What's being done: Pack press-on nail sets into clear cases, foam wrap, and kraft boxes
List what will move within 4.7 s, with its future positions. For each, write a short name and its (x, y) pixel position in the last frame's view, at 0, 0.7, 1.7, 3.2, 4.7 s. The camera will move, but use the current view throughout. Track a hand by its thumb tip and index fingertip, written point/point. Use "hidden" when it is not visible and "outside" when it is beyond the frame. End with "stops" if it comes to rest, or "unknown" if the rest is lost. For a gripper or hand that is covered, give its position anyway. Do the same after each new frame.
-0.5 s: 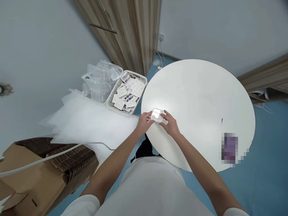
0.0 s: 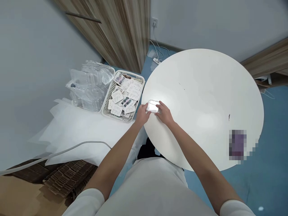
white foam wrap sheet: hidden hidden hidden (105, 139) (189, 124)
left hand: (151, 112)/(148, 103) (151, 114)/(146, 104) (142, 158)/(135, 151) (131, 146)/(121, 138) (197, 126)/(198, 111)
right hand: (156, 114)/(155, 105) (157, 117)/(160, 105) (155, 155)/(151, 148) (137, 136)/(129, 133) (200, 150)/(200, 140)

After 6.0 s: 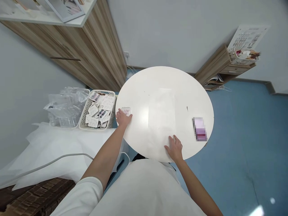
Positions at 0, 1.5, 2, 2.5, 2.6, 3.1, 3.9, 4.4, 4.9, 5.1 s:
clear case of pink press-on nails: (126, 112) (169, 143) (168, 142) (169, 140) (169, 140) (169, 140) (169, 140) (169, 140) hidden hidden
white foam wrap sheet: (162, 123) (162, 123) (162, 123) (162, 123) (162, 123) (163, 120) (162, 119) stops
left hand: (132, 115)/(119, 109) (165, 147)/(158, 136) (160, 145)/(159, 135) (159, 149)/(158, 138) (157, 153)/(158, 145) (156, 149)/(157, 151) (154, 141)/(154, 142) (153, 134)/(153, 130) (161, 142)/(162, 135) (162, 142)/(162, 137)
right hand: (167, 145)/(170, 137) (169, 147)/(167, 139) (168, 145)/(166, 138) (169, 150)/(168, 142) (171, 154)/(170, 147) (174, 149)/(172, 150) (174, 138)/(175, 142) (172, 134)/(171, 132) (167, 140)/(166, 135) (167, 142)/(167, 138)

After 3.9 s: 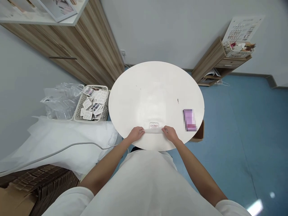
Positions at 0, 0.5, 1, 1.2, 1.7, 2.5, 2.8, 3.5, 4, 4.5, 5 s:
white foam wrap sheet: (153, 111) (153, 110) (153, 110) (153, 110) (152, 113) (152, 114) (152, 114) (152, 125) (152, 122) (153, 122) (153, 126)
left hand: (144, 131)/(144, 133) (144, 126)/(144, 122) (151, 132)/(152, 126) (151, 133)/(153, 128) (152, 131)/(152, 129) (143, 124)/(142, 121) (148, 127)/(151, 123) (150, 141)/(152, 136) (146, 126)/(145, 127) (147, 129)/(147, 122) (150, 140)/(152, 132)
right hand: (163, 129)/(165, 133) (162, 125)/(162, 124) (157, 131)/(157, 127) (157, 133)/(157, 129) (158, 131)/(158, 130) (163, 120)/(162, 117) (161, 125)/(159, 123) (157, 142)/(156, 135) (158, 127)/(158, 126) (162, 130)/(160, 124) (157, 140)/(155, 133)

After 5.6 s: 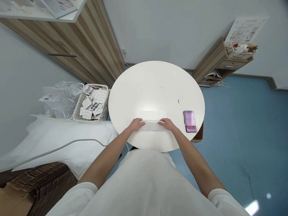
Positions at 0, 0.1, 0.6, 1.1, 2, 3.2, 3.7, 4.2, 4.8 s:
left hand: (145, 123)/(143, 125) (141, 123)/(141, 123) (153, 135)/(155, 127) (153, 135)/(155, 127) (155, 136)/(155, 125) (145, 131)/(137, 129) (151, 128)/(149, 127) (155, 138)/(155, 131) (152, 140)/(155, 130)
right hand: (159, 123)/(159, 123) (161, 121)/(161, 119) (163, 130)/(170, 125) (161, 123)/(163, 120) (159, 123)/(157, 121) (156, 131)/(153, 122) (156, 132)/(153, 122) (154, 138)/(152, 128) (156, 129)/(154, 126)

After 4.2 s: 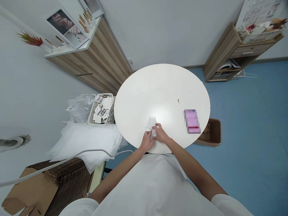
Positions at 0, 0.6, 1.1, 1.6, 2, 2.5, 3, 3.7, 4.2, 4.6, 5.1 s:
white foam wrap sheet: (152, 128) (151, 128) (148, 136) (148, 136) (150, 130) (150, 131) (143, 128) (120, 105) stops
left hand: (153, 139)/(154, 132) (150, 141)/(153, 131) (146, 147)/(152, 138) (146, 141)/(148, 138) (148, 133)/(146, 129) (147, 133)/(145, 129) (141, 132)/(139, 128) (119, 110)/(117, 106) (119, 113)/(115, 108) (119, 123)/(118, 119) (92, 167)/(91, 164)
right hand: (153, 139)/(152, 129) (155, 130)/(154, 127) (151, 149)/(149, 135) (150, 141)/(150, 137) (151, 133)/(156, 128) (153, 133)/(156, 131) (147, 130)/(149, 126) (123, 108)/(126, 105) (122, 111)/(128, 108) (127, 125)/(131, 121) (107, 155)/(109, 152)

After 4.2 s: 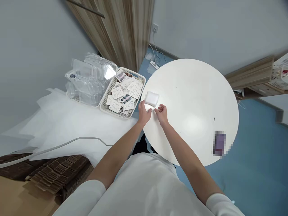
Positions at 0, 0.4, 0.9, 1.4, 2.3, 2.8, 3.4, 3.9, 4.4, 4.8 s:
flat kraft box blank: (22, 197) (22, 197) (22, 197) (22, 197) outside outside (120, 164) (185, 144) (185, 135) (187, 135)
left hand: (151, 109)/(145, 100) (158, 128)/(156, 122) (121, 181)/(117, 174) outside outside outside outside/(70, 206) (170, 156)/(167, 150) (170, 138)/(169, 133) (174, 150)/(174, 135)
right hand: (156, 109)/(161, 105) (166, 132)/(166, 126) (143, 168)/(140, 161) outside outside outside (160, 178)/(156, 163) (213, 163)/(212, 152) (204, 155)/(201, 149) (200, 153)/(208, 146)

